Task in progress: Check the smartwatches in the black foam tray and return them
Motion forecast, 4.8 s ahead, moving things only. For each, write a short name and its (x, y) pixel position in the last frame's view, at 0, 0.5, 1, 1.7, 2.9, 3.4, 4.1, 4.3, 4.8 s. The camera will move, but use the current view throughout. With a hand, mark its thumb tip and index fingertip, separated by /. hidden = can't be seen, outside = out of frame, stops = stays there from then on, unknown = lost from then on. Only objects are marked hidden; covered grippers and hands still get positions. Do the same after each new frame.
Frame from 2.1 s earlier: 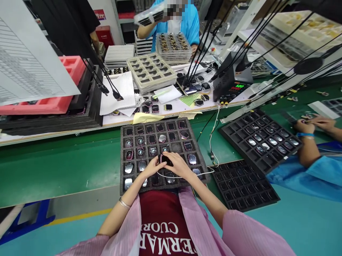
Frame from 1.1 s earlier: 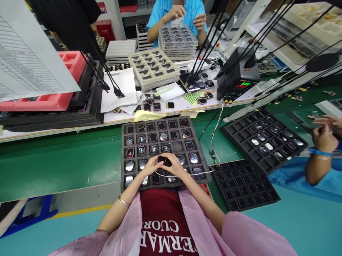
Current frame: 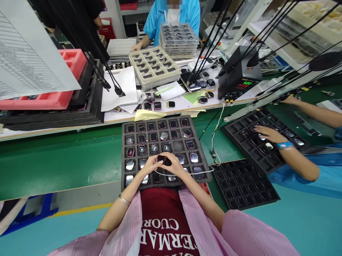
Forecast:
square smartwatch with purple rim: (161, 159) (158, 157) (160, 158) (161, 160) (161, 160) (161, 161) (165, 175) stops
left hand: (164, 161)/(163, 161) (160, 160)/(160, 162) (162, 161)/(161, 162) (165, 163)/(165, 160) (164, 162)/(165, 159) (164, 163)/(166, 160) (169, 178)/(170, 174) stops
right hand: (159, 165)/(159, 155) (161, 159)/(157, 155) (161, 165)/(159, 154) (161, 165)/(159, 156) (162, 164)/(159, 156) (163, 164)/(160, 156) (167, 179)/(162, 166) (166, 180)/(162, 167) (167, 182)/(165, 166)

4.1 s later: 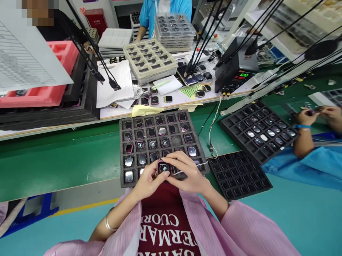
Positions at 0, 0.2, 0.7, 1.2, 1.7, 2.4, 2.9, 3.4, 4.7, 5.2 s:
square smartwatch with purple rim: (164, 169) (164, 169) (166, 168) (162, 170) (166, 166) (178, 142) stops
square smartwatch with purple rim: (188, 139) (188, 139) (188, 139) (188, 139) (188, 139) (189, 139) (182, 155) (177, 155) stops
left hand: (168, 171)/(169, 168) (169, 171)/(169, 169) (169, 173)/(170, 168) (166, 173)/(164, 171) (168, 168)/(167, 169) (181, 163)/(176, 157) (182, 159)/(181, 156) (181, 157)/(179, 155) (180, 158)/(178, 160) (181, 160)/(177, 160)
right hand: (167, 172)/(161, 159) (166, 174)/(161, 160) (167, 175)/(164, 159) (165, 174)/(160, 162) (167, 173)/(163, 159) (189, 142)/(186, 136) (180, 159)/(179, 150) (176, 161)/(172, 152) stops

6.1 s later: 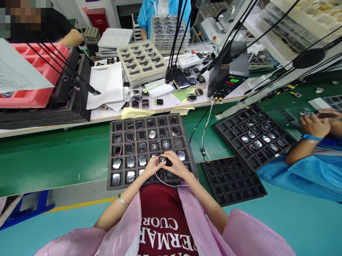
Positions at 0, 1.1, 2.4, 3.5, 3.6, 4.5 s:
square smartwatch with purple rim: (162, 160) (179, 143) stops
square smartwatch with glossy screen: (181, 155) (182, 156) (165, 161) (166, 162) (166, 163) hidden
left hand: (167, 163)/(166, 162) (170, 169)/(168, 164) (169, 165)/(168, 163) (170, 166)/(169, 163) (171, 166)/(170, 163) (164, 171)/(162, 162)
right hand: (161, 165)/(160, 156) (181, 159)/(180, 153) (165, 166)/(163, 157) (166, 166)/(164, 158) (166, 167)/(164, 159) (167, 161)/(167, 155)

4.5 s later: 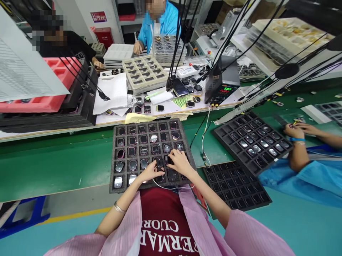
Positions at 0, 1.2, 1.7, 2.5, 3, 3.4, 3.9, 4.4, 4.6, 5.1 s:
black charging puck with white cable: (160, 164) (157, 165) hidden hidden (146, 164) (145, 167) (143, 167) hidden hidden hidden
square smartwatch with dark screen: (170, 160) (159, 164) (159, 164) (159, 165) (170, 159) stops
square smartwatch with purple rim: hidden hidden hidden hidden (156, 162) (156, 160) (144, 165) stops
left hand: (165, 174)/(163, 166) (163, 165)/(162, 164) (163, 165)/(162, 164) (163, 166)/(162, 165) (153, 169)/(153, 164) (150, 174)/(150, 168) (148, 167)/(149, 166) stops
right hand: (168, 164)/(168, 159) (159, 167)/(156, 159) (159, 167)/(157, 159) (159, 168)/(156, 159) (166, 163)/(165, 155) (153, 165)/(154, 158) (146, 170)/(142, 162) stops

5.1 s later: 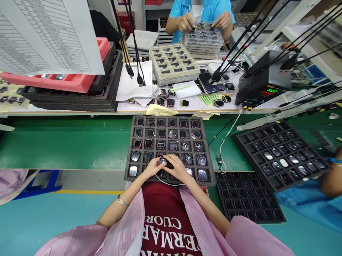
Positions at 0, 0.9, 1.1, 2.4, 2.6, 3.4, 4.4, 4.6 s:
black charging puck with white cable: hidden (153, 161) (153, 162) hidden hidden hidden (144, 164) (143, 164)
square smartwatch with purple rim: (163, 161) (173, 157) stops
square smartwatch with purple rim: hidden (160, 158) (160, 158) (153, 162) (153, 162) (153, 163) hidden hidden
left hand: (168, 164)/(167, 162) (160, 165)/(160, 160) (158, 168)/(158, 162) (156, 163)/(158, 163) (156, 162)/(157, 162) (156, 163)/(157, 163) (149, 170)/(149, 165) (149, 171)/(148, 165)
right hand: (164, 165)/(161, 156) (172, 161)/(172, 152) (165, 162)/(164, 155) (154, 167)/(151, 157) (153, 167)/(151, 157) (152, 168)/(151, 159) (149, 159)/(149, 153) (149, 164)/(148, 156)

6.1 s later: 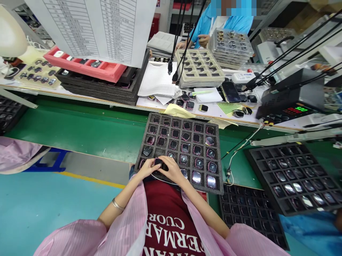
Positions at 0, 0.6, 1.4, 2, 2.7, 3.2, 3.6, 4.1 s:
black charging puck with white cable: (157, 164) (157, 165) (157, 164) (156, 165) (160, 169) (162, 167) (170, 159) (164, 160)
square smartwatch with purple rim: (158, 163) (158, 162) (158, 162) (157, 162) (161, 167) (163, 164) (170, 156) (164, 158)
left hand: (162, 165)/(161, 164) (162, 165)/(161, 165) (161, 165)/(161, 164) (161, 165)/(160, 166) (165, 169)/(164, 168) (165, 166)/(162, 172) (176, 160)/(177, 164) (168, 157)/(170, 164)
right hand: (158, 168)/(157, 158) (158, 168)/(157, 159) (157, 167)/(156, 159) (157, 168)/(156, 159) (161, 172)/(159, 162) (161, 172)/(162, 158) (205, 201)/(206, 207) (203, 156)/(197, 144)

